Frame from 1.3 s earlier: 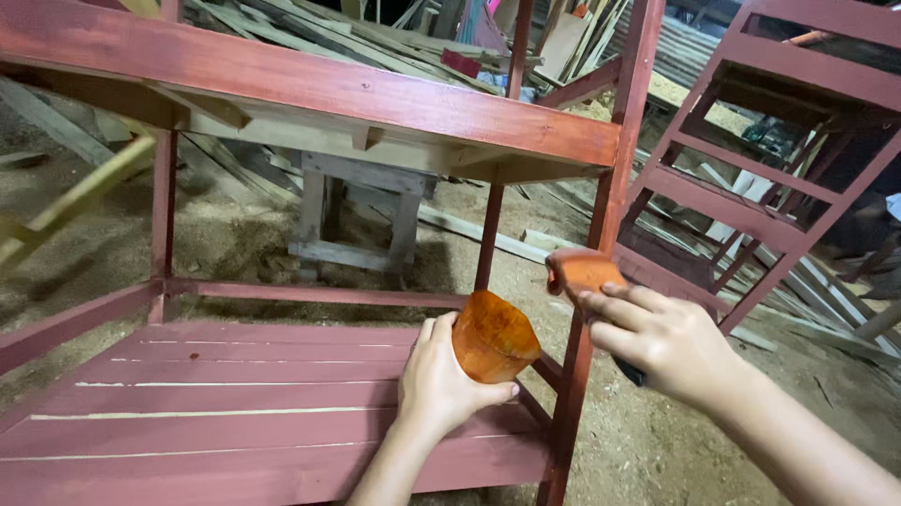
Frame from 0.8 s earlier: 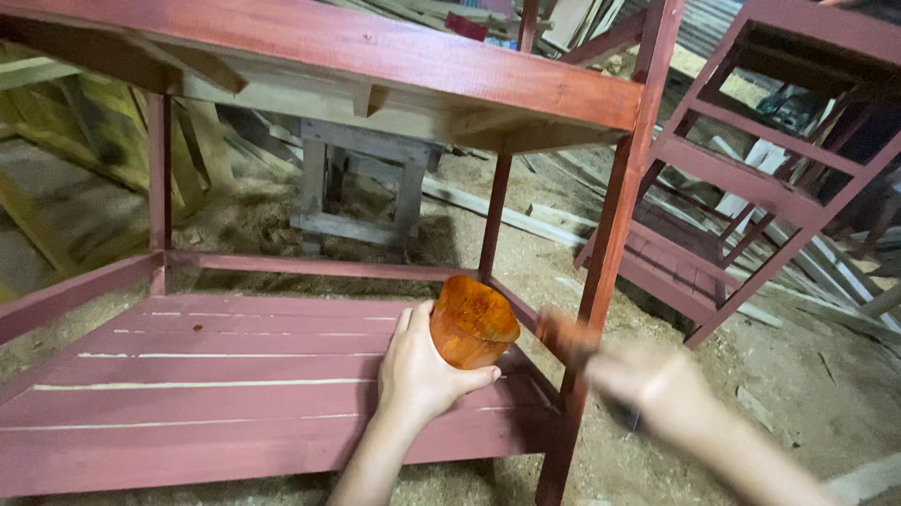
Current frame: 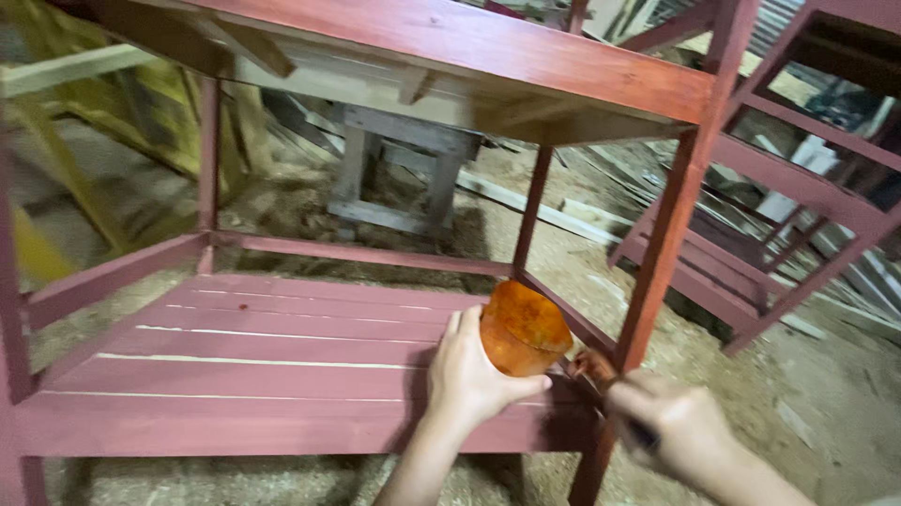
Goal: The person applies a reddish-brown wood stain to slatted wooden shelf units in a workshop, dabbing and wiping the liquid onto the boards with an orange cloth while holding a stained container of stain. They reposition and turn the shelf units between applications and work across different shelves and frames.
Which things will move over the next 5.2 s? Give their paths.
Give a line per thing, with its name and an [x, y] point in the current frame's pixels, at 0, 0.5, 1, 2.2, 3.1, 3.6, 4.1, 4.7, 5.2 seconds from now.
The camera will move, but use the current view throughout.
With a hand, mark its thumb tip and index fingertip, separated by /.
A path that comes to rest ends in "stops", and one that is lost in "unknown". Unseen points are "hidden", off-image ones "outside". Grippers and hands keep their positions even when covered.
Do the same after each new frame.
orange-stained plastic cup: [524, 329] [519, 329] [520, 345] [499, 353] [511, 320] [446, 315] [397, 317] [301, 298] [91, 243]
yellow-and-black handled brush wrapped in orange cloth: [602, 382] [596, 398] [613, 421] [619, 392] [615, 344] [579, 288] [456, 310] [397, 302] [274, 221]
left hand: [542, 382]/[486, 310] [542, 384]/[484, 313] [546, 395]/[483, 320] [522, 405]/[458, 327] [536, 372]/[477, 294] [457, 359]/[418, 283] [406, 353]/[375, 272] [318, 348]/[268, 265] [160, 300]/outside
right hand: [620, 417]/[612, 401] [612, 431]/[606, 419] [630, 456]/[630, 448] [627, 415]/[629, 412] [616, 392]/[604, 370] [586, 286]/[593, 290] [445, 318]/[448, 302] [402, 295]/[397, 275] [309, 218]/[305, 212]

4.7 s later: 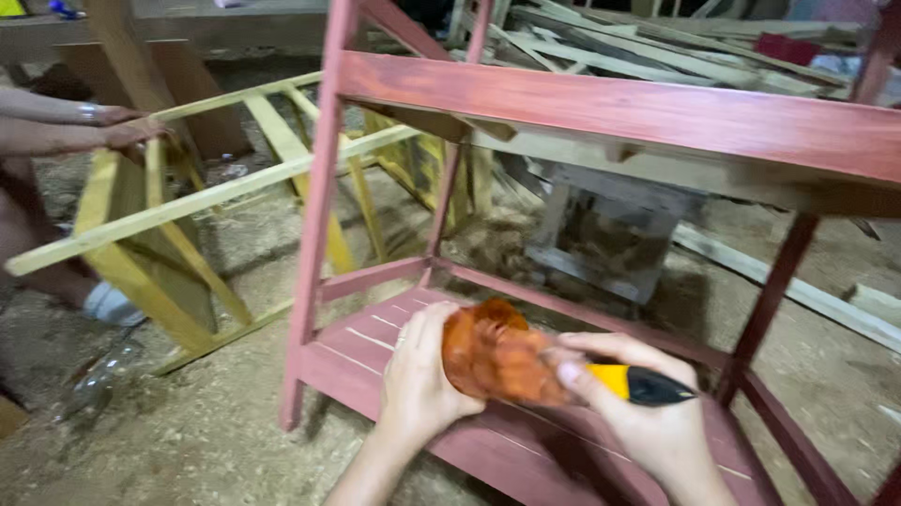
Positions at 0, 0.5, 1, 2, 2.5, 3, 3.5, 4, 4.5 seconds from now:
orange-stained plastic cup: [476, 344] [355, 270] [310, 235] [308, 238] [282, 254] [273, 257] [278, 258] [275, 260] [268, 263]
yellow-and-black handled brush wrapped in orange cloth: [563, 375] [473, 270] [449, 133] [432, 220] [409, 265] [398, 279] [396, 291] [384, 296] [378, 336]
left hand: [482, 394]/[456, 309] [381, 319]/[317, 255] [344, 271]/[270, 231] [337, 269]/[271, 229] [312, 283]/[245, 252] [303, 283]/[237, 253] [311, 284]/[242, 251] [308, 286]/[237, 252] [300, 286]/[230, 255]
right hand: [569, 370]/[570, 346] [500, 273]/[500, 265] [474, 132]/[466, 136] [453, 222]/[448, 225] [428, 263]/[429, 258] [414, 279]/[424, 277] [410, 286]/[415, 285] [400, 296]/[409, 293] [389, 329]/[396, 319]

